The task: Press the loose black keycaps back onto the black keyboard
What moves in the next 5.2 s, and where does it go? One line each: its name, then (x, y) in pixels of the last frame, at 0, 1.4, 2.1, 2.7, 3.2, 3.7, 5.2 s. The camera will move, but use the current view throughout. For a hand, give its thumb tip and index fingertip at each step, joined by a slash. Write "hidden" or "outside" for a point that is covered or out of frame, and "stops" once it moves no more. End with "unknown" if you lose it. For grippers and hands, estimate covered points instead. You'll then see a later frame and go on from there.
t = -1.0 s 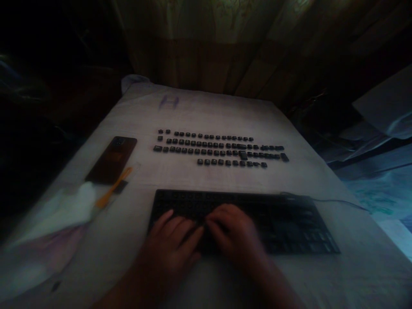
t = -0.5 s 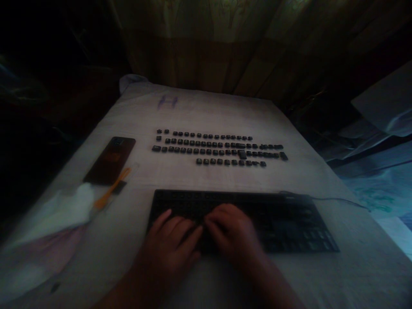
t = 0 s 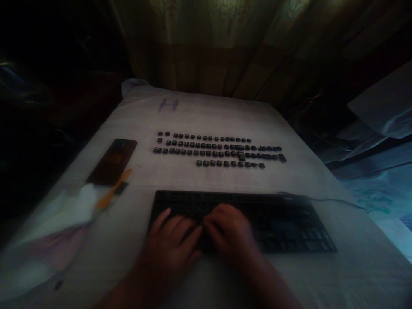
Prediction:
black keycap: (199, 163) (199, 163) (199, 163) (199, 163) (199, 163) (197, 163) (175, 224)
left hand: (198, 243)/(202, 230) (195, 246)/(202, 229) (169, 250)/(182, 232) (177, 219)/(176, 216) (195, 166)/(193, 158) (196, 168)/(194, 160) (171, 224)/(175, 217)
right hand: (209, 220)/(204, 226) (236, 195)/(231, 190) (211, 196)/(203, 198) (234, 183)/(229, 190) (238, 184)/(233, 191) (234, 185)/(232, 192) (207, 231)/(201, 226)

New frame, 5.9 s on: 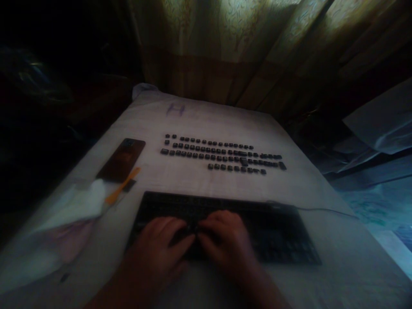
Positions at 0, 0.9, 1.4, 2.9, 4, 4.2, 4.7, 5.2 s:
left hand: (181, 253)/(194, 237) (181, 246)/(195, 234) (184, 246)/(194, 234) stops
right hand: (203, 232)/(198, 227) (204, 231)/(197, 227) (203, 232)/(196, 228) (202, 225)/(198, 229) stops

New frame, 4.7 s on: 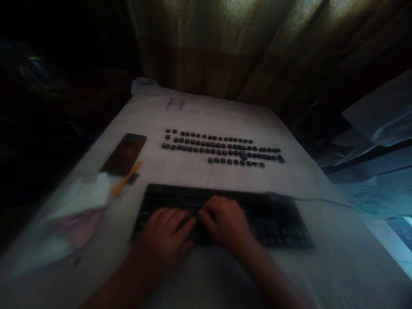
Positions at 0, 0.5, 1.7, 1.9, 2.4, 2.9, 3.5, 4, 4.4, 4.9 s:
left hand: (187, 231)/(196, 221) (188, 231)/(197, 222) (191, 229)/(197, 222) (193, 230)/(198, 222) (193, 229)/(198, 223) (191, 229)/(197, 223) (193, 237)/(195, 221) (190, 235)/(196, 220) (187, 231)/(193, 217) (181, 231)/(189, 215)
right hand: (203, 211)/(203, 218) (204, 213)/(202, 219) (203, 214)/(200, 220) (203, 214)/(200, 220) (204, 215)/(201, 220) (204, 215)/(201, 221) (204, 215)/(200, 219) (207, 211)/(203, 215) (226, 197)/(221, 187) (221, 167)/(216, 165)

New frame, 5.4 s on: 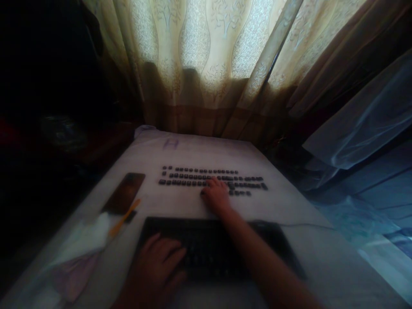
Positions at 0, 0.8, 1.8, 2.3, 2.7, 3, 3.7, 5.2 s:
black keycap: (203, 192) (203, 198) hidden hidden hidden (216, 232) (199, 249) (199, 245)
left hand: (178, 270)/(185, 255) (177, 255)/(180, 243) unknown
right hand: (204, 197)/(202, 196) (204, 201)/(200, 200) outside unknown

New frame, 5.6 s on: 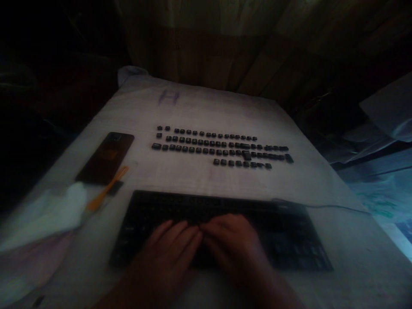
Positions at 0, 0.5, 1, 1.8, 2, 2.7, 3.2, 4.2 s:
left hand: (191, 258)/(201, 238) (191, 258)/(199, 237) (188, 259)/(199, 240) (188, 258)/(199, 240) (190, 257)/(199, 240) (189, 258)/(199, 240) (188, 258)/(200, 240) (201, 255)/(206, 236)
right hand: (210, 232)/(199, 230) (209, 230)/(200, 227) (209, 235)/(201, 231) (219, 236)/(203, 233) (219, 237)/(203, 235) (225, 231)/(211, 232) (242, 214)/(233, 213) (224, 166)/(220, 160)

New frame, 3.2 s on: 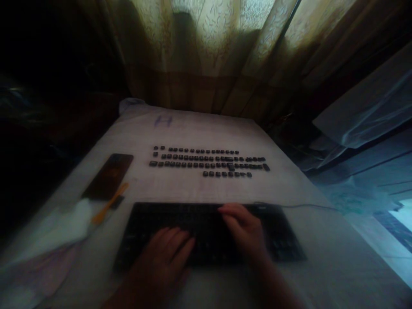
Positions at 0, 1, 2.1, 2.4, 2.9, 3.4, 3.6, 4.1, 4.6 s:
black keycap: (205, 173) (205, 173) (204, 177) (213, 213) (203, 234) stops
left hand: (183, 258)/(194, 241) (194, 253)/(197, 236) (186, 258)/(194, 250) (193, 262)/(202, 258) (192, 260)/(199, 246) (193, 256)/(201, 240) stops
right hand: (226, 214)/(218, 213) (212, 177)/(208, 172) (204, 178)/(203, 178) (213, 215)/(208, 208) (208, 238)/(200, 234) stops

